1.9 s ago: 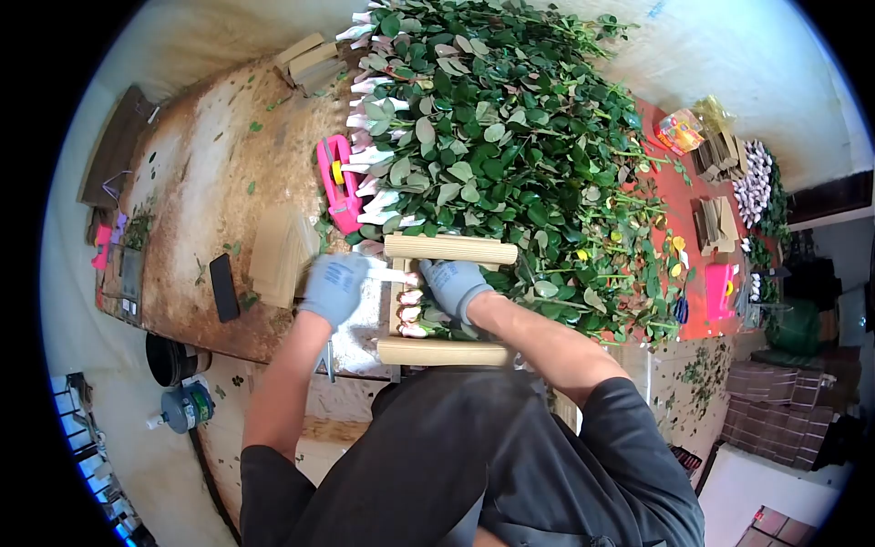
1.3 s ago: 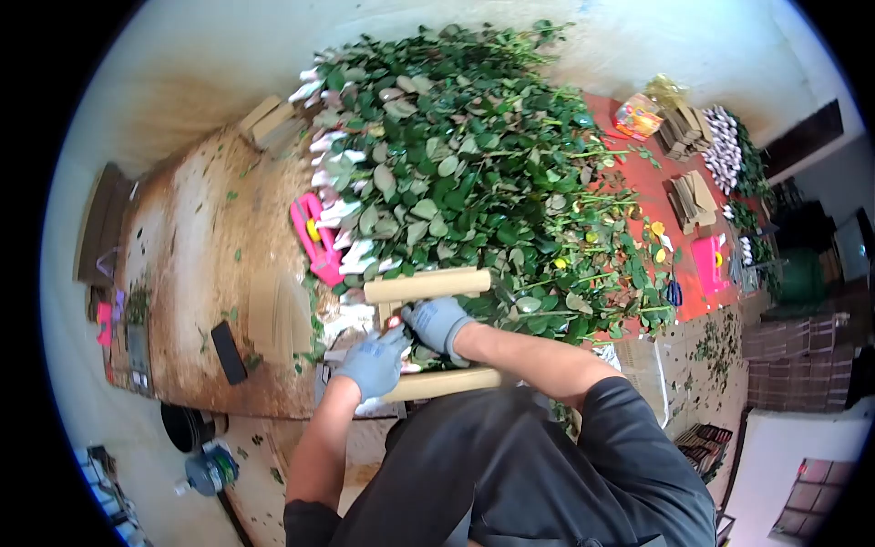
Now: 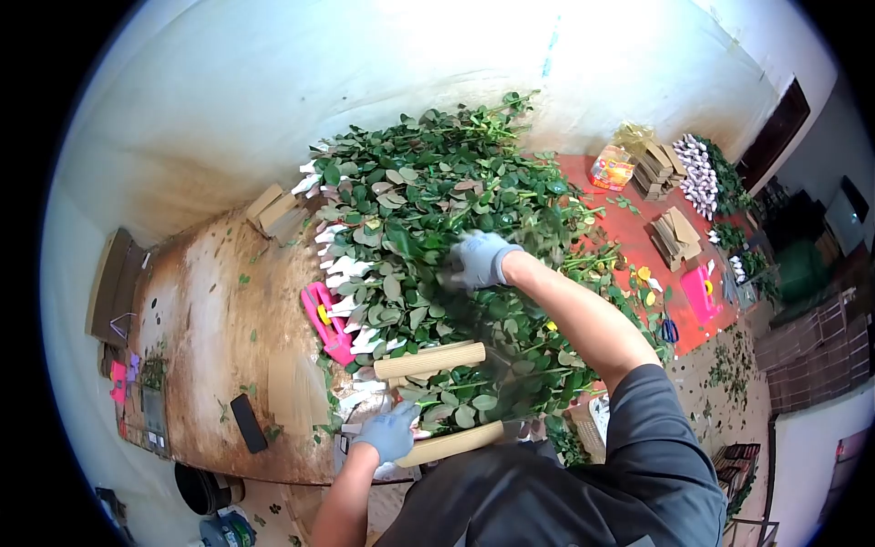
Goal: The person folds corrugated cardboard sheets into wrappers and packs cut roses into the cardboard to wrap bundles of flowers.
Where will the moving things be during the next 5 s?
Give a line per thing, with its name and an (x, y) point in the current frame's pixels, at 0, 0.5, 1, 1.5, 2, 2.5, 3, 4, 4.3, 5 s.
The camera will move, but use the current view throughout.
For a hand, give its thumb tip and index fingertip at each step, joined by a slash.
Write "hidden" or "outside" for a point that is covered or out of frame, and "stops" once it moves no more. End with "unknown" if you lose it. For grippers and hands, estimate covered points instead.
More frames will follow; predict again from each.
long-stemmed pink rose: hidden hidden (471, 279) (457, 193) (460, 338) (492, 374) (479, 379) (473, 378) (473, 375) (463, 369)
white bud sleeve: hidden hidden hidden (327, 214) (349, 388) (407, 387) (405, 381) (398, 382) (393, 385) hidden
left hand: (411, 431)/(416, 410) (411, 430)/(418, 409) (408, 429)/(417, 409) (409, 429)/(416, 408) (411, 429)/(414, 410) (410, 428)/(415, 407) (411, 427)/(419, 406) (383, 383)/(378, 389) (375, 389)/(371, 397) (357, 508)/(353, 508)
right hand: (458, 268)/(460, 253) (456, 314)/(454, 308) (480, 302)/(477, 298) (464, 205)/(465, 191) (497, 321)/(482, 309) (513, 365)/(513, 359) (420, 388)/(424, 380) (428, 383)/(423, 373) (427, 383)/(422, 373) (418, 394)/(415, 384)

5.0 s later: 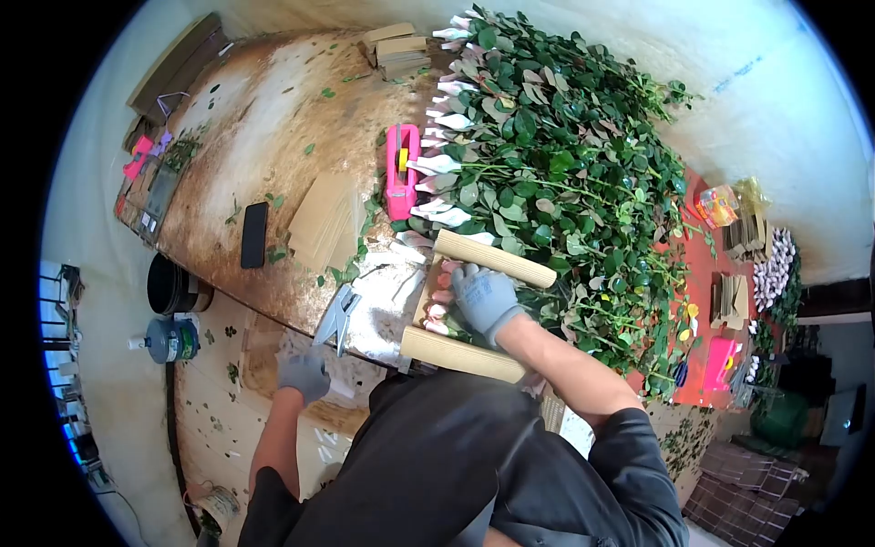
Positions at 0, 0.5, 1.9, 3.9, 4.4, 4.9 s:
stack of corrugated cardboard sheets: hidden hidden hidden hidden (606, 476) (676, 414)
left hand: (323, 373)/(318, 371) (332, 369)/(321, 354) (370, 330)/(377, 324) unknown
right hand: (462, 287)/(464, 276) (459, 297)/(467, 280) (600, 392)/(605, 385) unknown

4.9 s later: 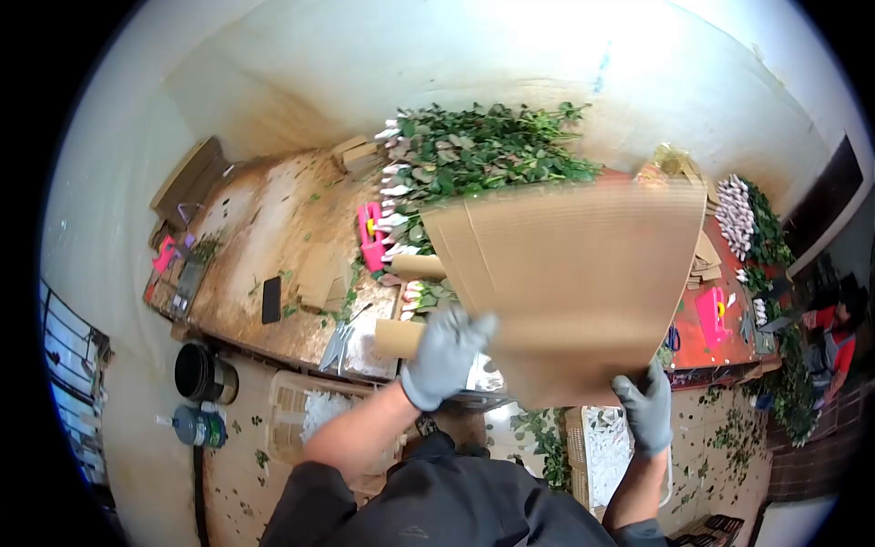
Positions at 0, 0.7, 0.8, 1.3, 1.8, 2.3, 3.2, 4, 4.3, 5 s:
stack of corrugated cardboard sheets: (574, 284) (459, 206) (455, 217) (441, 234) (470, 226) (473, 260) (693, 360) (590, 430) (572, 435) (602, 397)
left hand: (490, 318)/(487, 342) (386, 280)/(380, 281) (387, 287)/(383, 290) (395, 298)/(389, 301) (403, 313)/(396, 319) (405, 320)/(394, 324) (407, 268)/(408, 258) (528, 427)/(529, 399) (549, 443)/(545, 446) (575, 396)/(570, 392)
right hand: (618, 371)/(634, 344) (485, 221)/(483, 216) (482, 226)/(481, 223) (477, 219)/(477, 219) (480, 255)/(479, 255) (485, 274)/(483, 270) (707, 404)/(693, 412) (622, 436)/(617, 440) (616, 406)/(613, 409) (595, 451)/(590, 456)

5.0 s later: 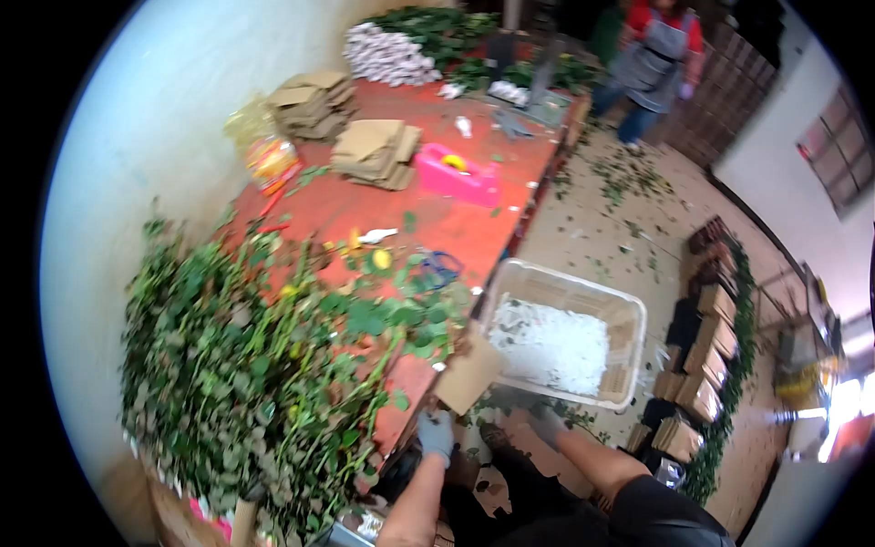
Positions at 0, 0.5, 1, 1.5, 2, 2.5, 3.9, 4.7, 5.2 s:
folded corrugated cardboard wrapper: outside outside outside outside (278, 533) (270, 542) outside (260, 543) outside
single corrugated cardboard sheet: hidden hidden hidden hidden hidden hidden outside (274, 541) (262, 537)
left hand: (445, 414)/(438, 413) outside/(441, 542) outside outside outside outside outside outside (249, 541)/(233, 530)
right hand: (525, 416)/(529, 415) (449, 472)/(449, 466) outside outside/(246, 545) (244, 493)/(252, 478) (222, 495)/(223, 472) outside outside/(288, 545) outside/(285, 546)

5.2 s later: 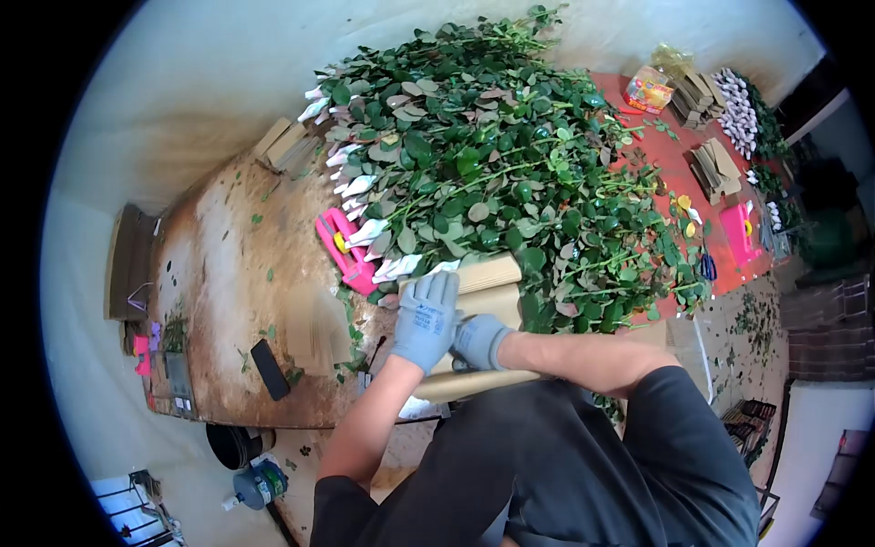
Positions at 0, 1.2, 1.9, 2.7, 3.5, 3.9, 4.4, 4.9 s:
small cardboard divider: hidden (313, 327) (317, 322) (444, 326) stops
long-stemmed pink rose: hidden hidden hidden hidden (464, 190) (482, 175) (517, 279) (519, 328)
white bud sleeve: hidden hidden hidden hidden hidden hidden (384, 330) (420, 353)
left hand: (456, 310)/(453, 286) (313, 333)/(278, 320) (325, 332)/(297, 313) (445, 354)/(432, 351) (452, 387)/(449, 376) stops
right hand: (458, 362)/(453, 341) (457, 363)/(456, 342) (457, 361)/(455, 341) (449, 338)/(469, 340) (447, 206)/(443, 196) (472, 210)/(460, 170) (537, 266)/(531, 255) (546, 322)/(545, 313)

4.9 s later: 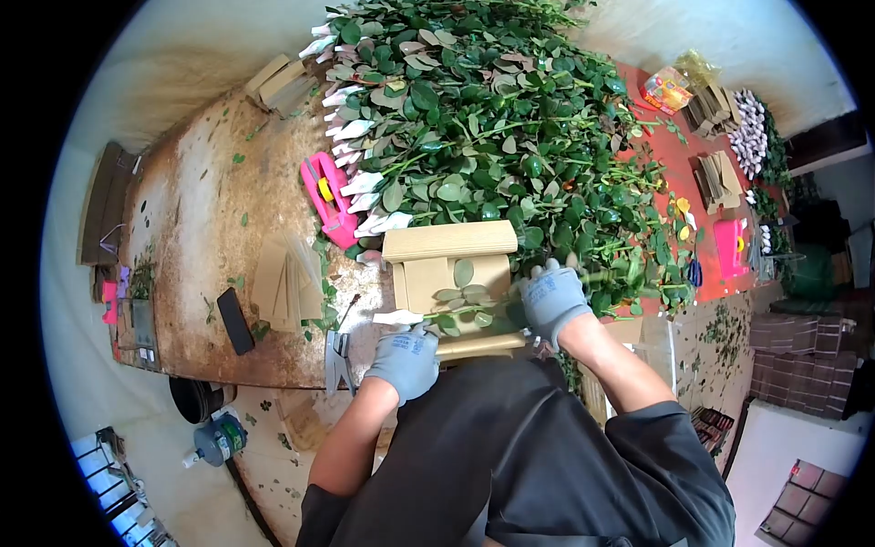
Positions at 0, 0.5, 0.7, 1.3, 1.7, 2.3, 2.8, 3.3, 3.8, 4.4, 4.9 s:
long-stemmed pink rose: (506, 304) (521, 304) (525, 308) (502, 325) (499, 324) (522, 321) (522, 321) (522, 321) (522, 321) (522, 321) hidden
pair of roses with white bud sleeves: hidden hidden hidden hidden hidden hidden (489, 105) (533, 186) (514, 177) (538, 258) (523, 292)
white bud sleeve: (398, 317) (422, 306) (413, 304) (425, 334) (397, 330) (357, 324) stops
left hand: (430, 359)/(428, 344) (432, 360)/(429, 342) (431, 360)/(431, 340) (406, 337)/(403, 333) (356, 334)/(350, 322) (430, 359)/(439, 336) stops
right hand: (536, 302)/(536, 291) (564, 309)/(565, 287) (450, 312)/(446, 302) (442, 334)/(430, 316) (444, 329)/(424, 317) (427, 182)/(414, 173) (492, 121)/(483, 110) (522, 198)/(522, 178) (511, 187)/(505, 170) (560, 270)/(561, 257) (541, 305)/(538, 291)

